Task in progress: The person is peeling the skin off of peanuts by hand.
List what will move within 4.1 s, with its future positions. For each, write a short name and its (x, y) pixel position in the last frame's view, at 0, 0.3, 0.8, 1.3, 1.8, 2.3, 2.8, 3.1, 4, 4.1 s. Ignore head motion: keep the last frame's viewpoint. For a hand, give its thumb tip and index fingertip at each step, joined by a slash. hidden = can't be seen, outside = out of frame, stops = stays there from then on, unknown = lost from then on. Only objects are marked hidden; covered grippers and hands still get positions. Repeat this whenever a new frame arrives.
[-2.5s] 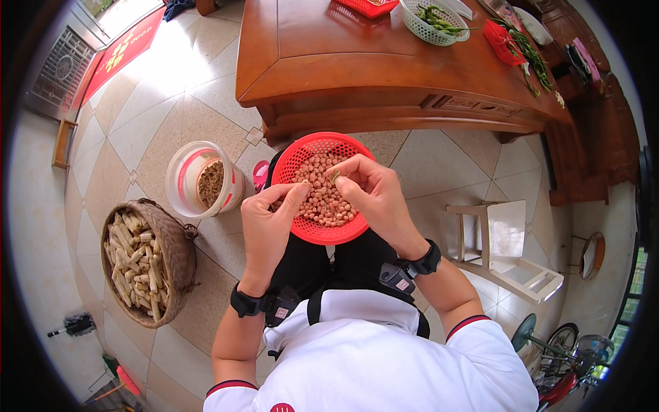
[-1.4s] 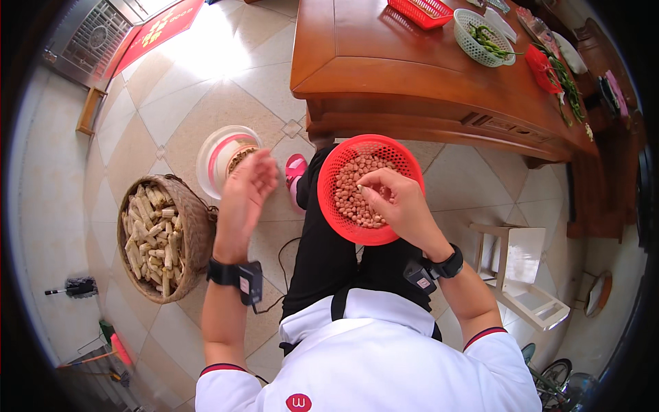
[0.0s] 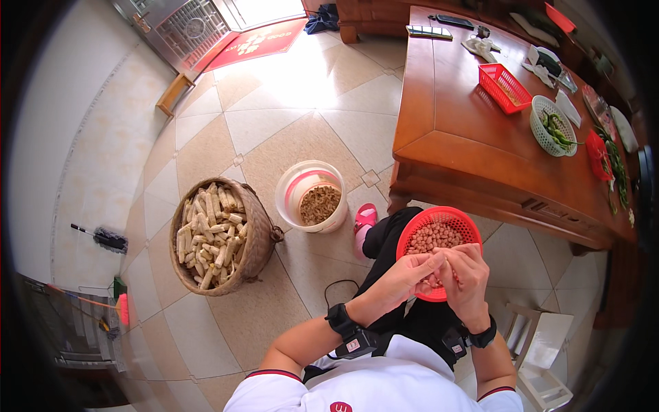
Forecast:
peanut pod: (443, 253) (442, 251) (456, 254) (425, 245) (410, 238) hidden hidden hidden hidden hidden
peanut pod: hidden hidden hidden hidden hidden (440, 249) (438, 259) stops
left hand: (436, 249)/(438, 268) (434, 248)/(440, 258) (439, 255)/(444, 256) (422, 236)/(436, 239) (404, 228)/(417, 239) (428, 245)/(440, 252) (432, 251)/(437, 262) (433, 255)/(437, 268) (428, 255)/(431, 259) (430, 255)/(433, 259)
right hand: (441, 258)/(442, 250) (440, 259)/(438, 246) (451, 255)/(446, 240) (445, 259)/(447, 239) (444, 267)/(447, 267) (446, 256)/(451, 244) (439, 266)/(436, 250) (439, 270)/(432, 252) (438, 267)/(434, 247) (439, 266)/(435, 245)

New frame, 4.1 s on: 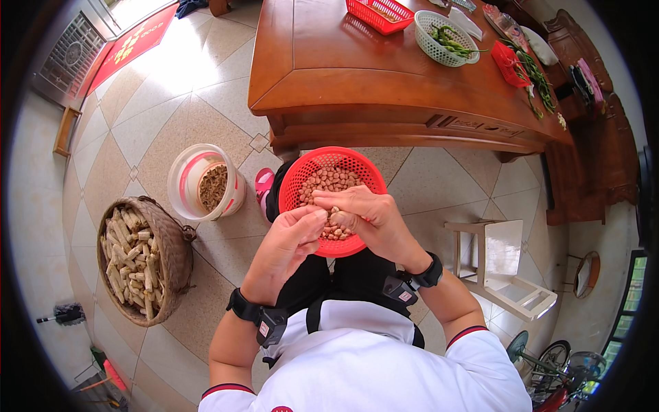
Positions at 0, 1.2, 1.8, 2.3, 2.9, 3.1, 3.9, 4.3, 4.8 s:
left hand: (320, 210)/(326, 212) (185, 170)/(196, 165) (235, 172)/(253, 163) (285, 189)/(281, 171) (288, 183)/(297, 173) (288, 182)/(297, 172) (286, 182)/(292, 170) (289, 188)/(279, 170) (326, 204)/(325, 198)
right hand: (335, 219)/(321, 196) (363, 199)/(363, 185) (362, 189)/(363, 184) (349, 197)/(353, 190) (342, 219)/(337, 216) (338, 227)/(323, 219) (353, 182)/(357, 177) (336, 201)/(339, 194) (334, 215)/(339, 208)

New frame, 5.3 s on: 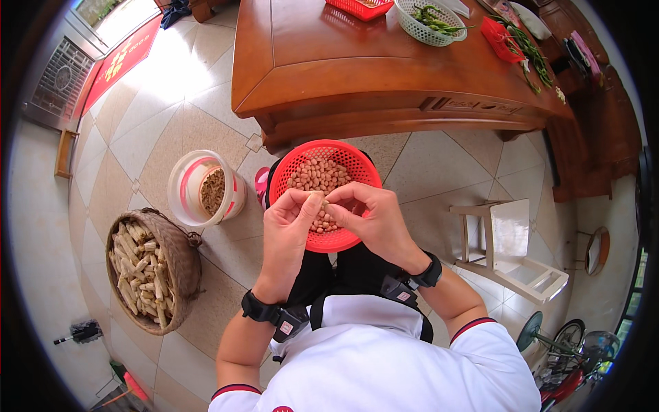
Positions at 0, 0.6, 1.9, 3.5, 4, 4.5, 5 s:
peanut pod: (324, 201) (333, 202) (349, 185) hidden hidden hidden hidden
peanut pod: hidden hidden hidden (331, 196) (332, 198) (329, 197) (307, 203)
left hand: (316, 194)/(321, 193) (332, 205)/(336, 198) (320, 194)/(319, 185) (321, 196)/(327, 190) (325, 201)/(331, 202) (317, 198)/(328, 197) (293, 180)/(317, 193)
right hand: (331, 208)/(331, 200) (340, 198)/(335, 192) (358, 179)/(351, 175) (340, 191)/(334, 187) (338, 200)/(335, 197) (340, 196)/(333, 192) (340, 193)/(339, 184)

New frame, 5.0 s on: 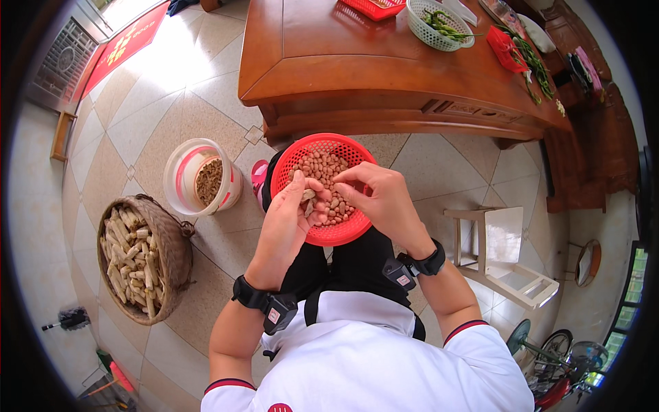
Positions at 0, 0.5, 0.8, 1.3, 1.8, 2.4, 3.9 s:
peanut pod: hidden (323, 185) (333, 183) (333, 186) (331, 194) (335, 191) hidden
left hand: (296, 171)/(319, 185) (296, 174)/(313, 182) (320, 183)/(334, 186) (317, 180)/(335, 190) (318, 184)/(328, 195) (322, 193)/(332, 188) (174, 167)/(178, 169)
right hand: (342, 187)/(341, 178) (332, 187)/(334, 180) (340, 183)/(328, 172) (336, 190)/(327, 177) (332, 198)/(325, 183) (338, 191)/(322, 181) (343, 202)/(347, 198)

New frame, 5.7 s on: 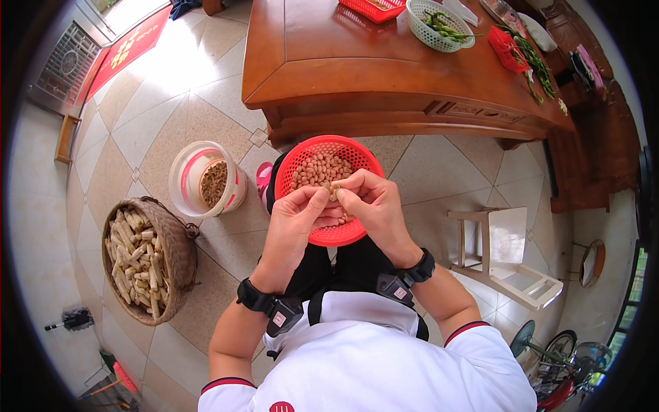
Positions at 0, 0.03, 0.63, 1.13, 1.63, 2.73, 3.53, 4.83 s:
peanut pod: (333, 191) (333, 191) (305, 173) (290, 184) hidden hidden hidden hidden
left hand: (321, 187)/(333, 190) (321, 187)/(334, 189) (303, 175)/(313, 171) (281, 175)/(296, 182) (305, 184)/(308, 175) (315, 185)/(325, 181) (316, 186)/(326, 189) (319, 189)/(330, 193)
right hand: (343, 189)/(338, 188) (343, 189)/(338, 187) (347, 183)/(347, 174) (352, 169)/(355, 169) (330, 190)/(331, 172) (329, 193)/(319, 171) (330, 196)/(324, 178) (328, 198)/(334, 188)

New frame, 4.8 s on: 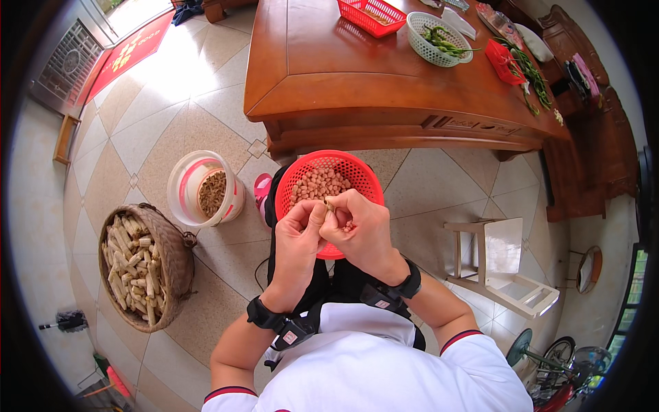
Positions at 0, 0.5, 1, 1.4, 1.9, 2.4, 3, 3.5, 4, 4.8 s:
left hand: (319, 202)/(329, 206) (311, 196)/(323, 197) (326, 202)/(332, 211) (325, 203)/(328, 211) (322, 198)/(325, 206) (316, 197)/(321, 205) (318, 197)/(327, 208) (315, 198)/(326, 187) (324, 198)/(332, 196) (324, 208)/(328, 198)
right hand: (328, 211)/(334, 202) (338, 203)/(335, 189) (338, 208)/(333, 195) (336, 205)/(329, 198) (336, 196)/(326, 192) (336, 198)/(329, 190) (336, 208)/(335, 194) (344, 197)/(344, 187) (341, 205)/(338, 193) (338, 210)/(337, 199)

